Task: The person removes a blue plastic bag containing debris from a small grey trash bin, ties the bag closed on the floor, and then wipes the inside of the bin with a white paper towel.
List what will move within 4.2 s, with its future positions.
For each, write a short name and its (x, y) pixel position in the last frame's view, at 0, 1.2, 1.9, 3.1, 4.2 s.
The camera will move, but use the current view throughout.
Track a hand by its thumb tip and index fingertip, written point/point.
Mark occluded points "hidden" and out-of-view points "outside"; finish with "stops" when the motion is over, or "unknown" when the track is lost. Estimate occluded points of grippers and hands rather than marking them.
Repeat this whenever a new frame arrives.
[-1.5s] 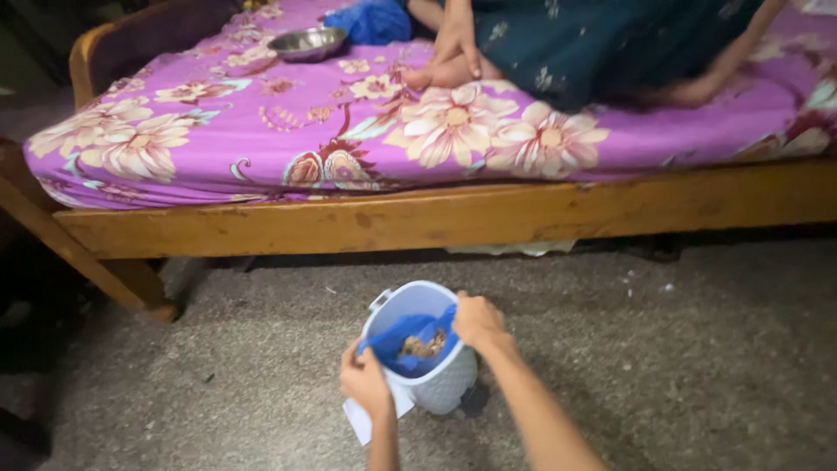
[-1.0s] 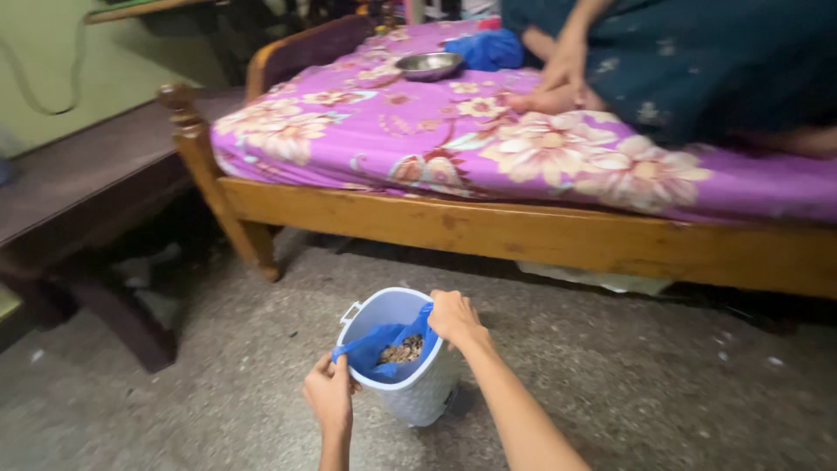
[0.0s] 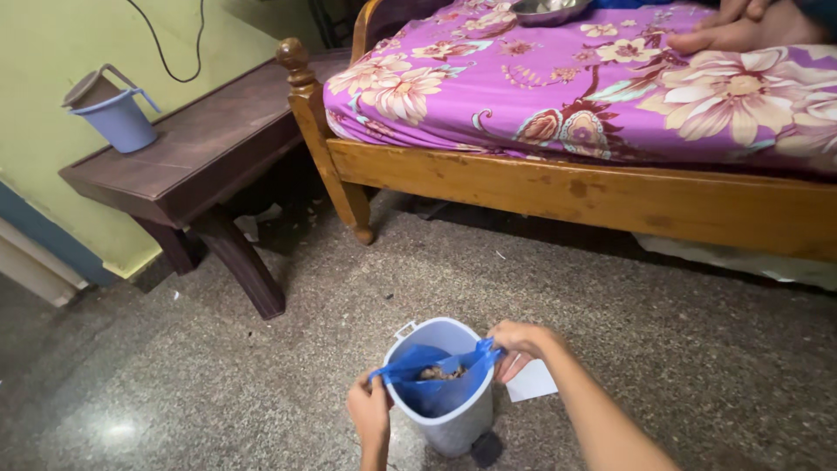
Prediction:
small grey pedal bin: (443, 390) (432, 397) (429, 406) (420, 392) (424, 391)
left hand: (376, 372)/(380, 370) (395, 362)/(388, 361) (382, 357)/(373, 345) (382, 362)/(374, 355) (383, 360)/(375, 354)
right hand: (487, 346)/(481, 359) (454, 365)/(452, 363) (440, 339)/(447, 341) (438, 346)/(454, 345) (465, 328)/(474, 355)

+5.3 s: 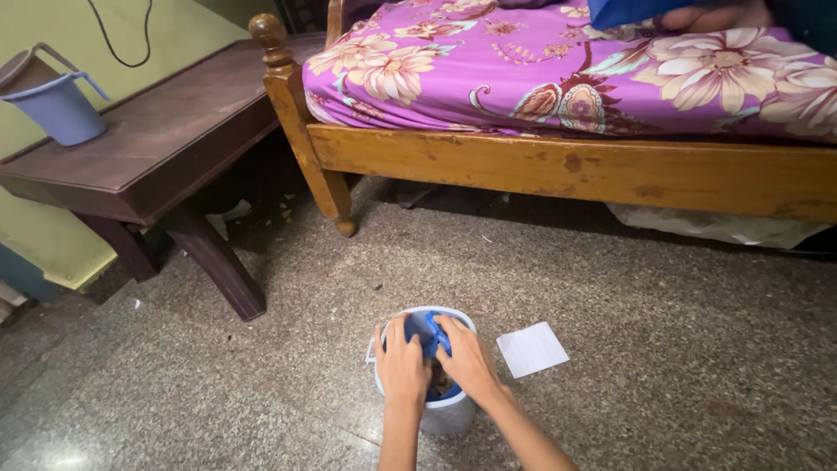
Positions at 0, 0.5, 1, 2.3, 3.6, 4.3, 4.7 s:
left hand: (422, 360)/(417, 339) (398, 344)/(393, 337) (409, 348)/(406, 341) (391, 335)/(384, 338) (384, 355)/(371, 350) (384, 343)/(363, 343) (378, 352)/(368, 341)
right hand: (438, 345)/(435, 317) (443, 328)/(448, 305) (447, 328)/(448, 300) (444, 293)/(447, 295) (458, 313)/(465, 308) (475, 310)/(476, 312) (471, 309)/(471, 302)

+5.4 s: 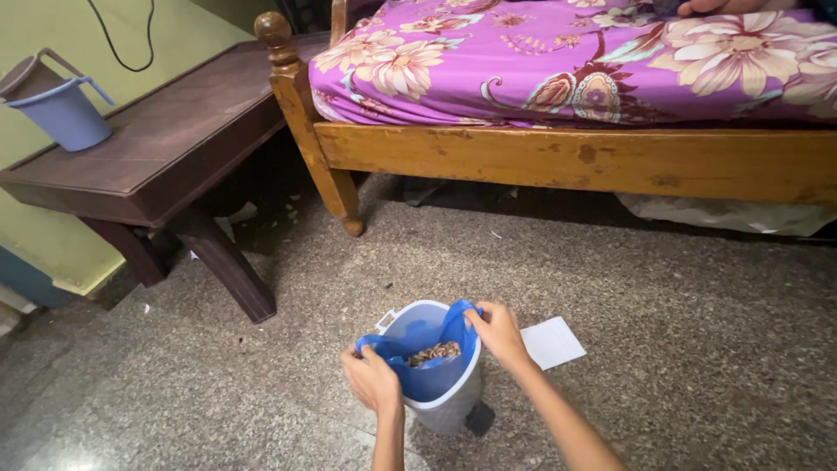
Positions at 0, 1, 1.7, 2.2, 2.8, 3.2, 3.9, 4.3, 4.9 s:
blue plastic bag with debris: (425, 356) (431, 365) (433, 358) (434, 358) (432, 347) (440, 350) (449, 340) (450, 337) (456, 332)
small grey pedal bin: (438, 368) (443, 372) (443, 366) (446, 368) (443, 358) (448, 362) (457, 353) (453, 346) (465, 350)
left hand: (364, 345)/(356, 350) (384, 347)/(373, 344) (387, 350)/(386, 339) (382, 354)/(380, 345) (385, 342)/(381, 334) (396, 336)/(386, 337) (400, 336)/(398, 331) (397, 339)/(392, 342) (416, 324)/(418, 328)
right hand: (467, 311)/(471, 324) (477, 348)/(472, 327) (468, 336)/(469, 320) (472, 338)/(475, 320) (470, 331)/(476, 315) (475, 326)/(481, 338) (491, 318)/(498, 317) (489, 322)/(505, 326) (481, 302)/(484, 302)

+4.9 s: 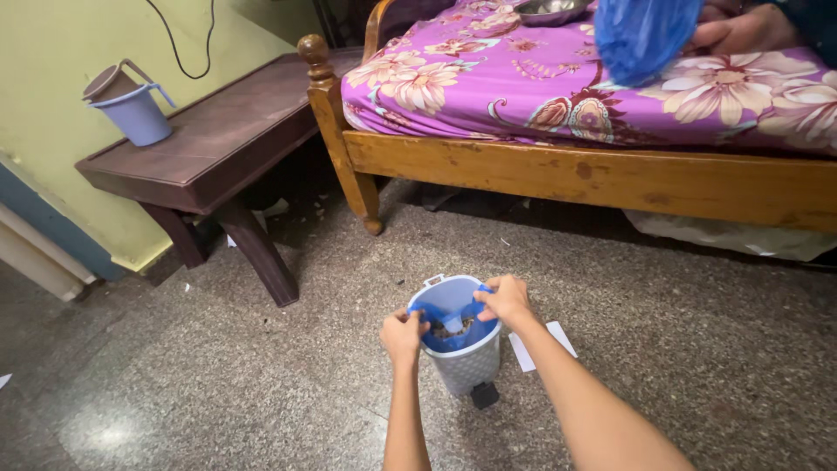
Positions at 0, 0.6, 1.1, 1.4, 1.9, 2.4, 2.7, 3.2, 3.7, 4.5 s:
blue plastic bag with debris: (452, 322) (453, 314) (445, 304) (439, 295) (425, 297) (387, 323) (367, 334) (344, 359) (356, 409) (361, 418)
left hand: (417, 312)/(419, 316) (402, 296)/(408, 293) (388, 278)/(391, 274) (370, 272)/(372, 267) (355, 273)/(360, 266) (315, 300)/(321, 294) (290, 320)/(292, 316) (281, 343)/(281, 339) (301, 392)/(299, 397) (322, 406)/(310, 403)
right hand: (476, 296)/(479, 296) (478, 269)/(480, 267) (471, 246)/(472, 245) (477, 223)/(471, 223) (461, 227)/(455, 224) (424, 252)/(419, 251) (402, 261)/(396, 258) (371, 296)/(369, 294) (370, 354)/(370, 355) (371, 380)/(378, 367)

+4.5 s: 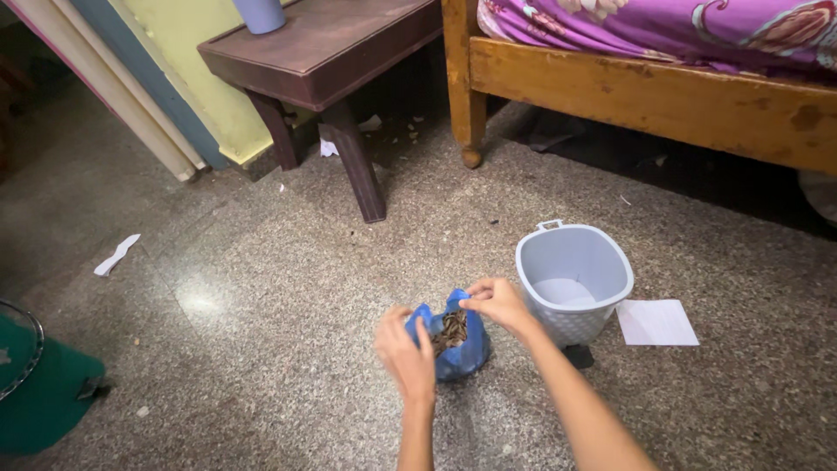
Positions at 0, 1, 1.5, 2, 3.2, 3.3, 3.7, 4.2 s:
left hand: (419, 319)/(408, 313) (400, 354)/(396, 336) (445, 355)/(442, 342) (445, 377)/(415, 344) (466, 375)/(445, 358) (463, 369)/(443, 346) (467, 377)/(422, 337) (431, 377)/(412, 358)
right hand: (463, 306)/(469, 295) (472, 333)/(473, 334) (465, 331)/(462, 329) (476, 326)/(474, 329) (469, 366)/(460, 346) (467, 371)/(451, 339) (470, 392)/(452, 322) (473, 342)/(468, 315)

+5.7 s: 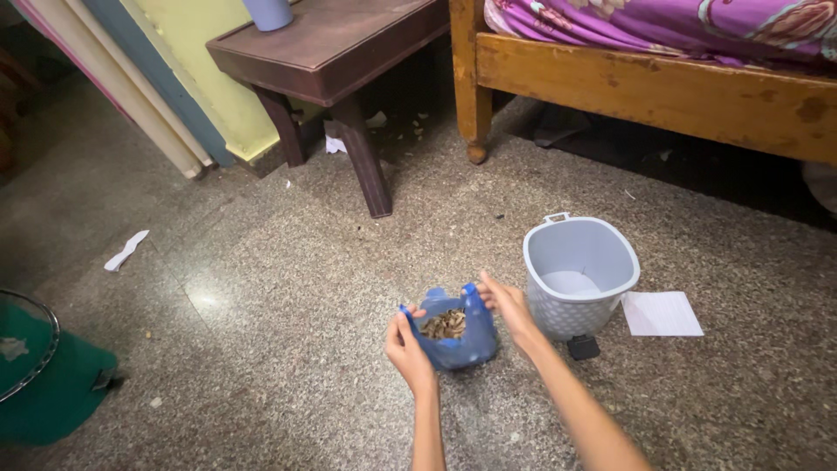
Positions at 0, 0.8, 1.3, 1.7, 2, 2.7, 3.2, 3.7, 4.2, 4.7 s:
blue plastic bag with debris: (452, 331) (465, 336) (469, 343) (469, 347) (470, 347) (471, 349) (468, 354) (465, 356) (470, 366) (473, 368)
left hand: (399, 315)/(415, 309) (431, 320)/(436, 309) (442, 312)/(424, 307) (444, 320)/(444, 311) (450, 322)/(447, 312) (437, 321)/(440, 322) (433, 331)/(437, 336) (435, 335)/(442, 336) (442, 340)/(446, 338) (445, 337)/(447, 334)
right hand: (486, 277)/(477, 292) (465, 306)/(461, 295) (457, 312)/(464, 293) (457, 320)/(456, 310) (457, 316)/(455, 309) (463, 310)/(462, 303) (461, 331)/(456, 329) (456, 348)/(451, 326) (464, 352)/(463, 341) (465, 350)/(470, 333)

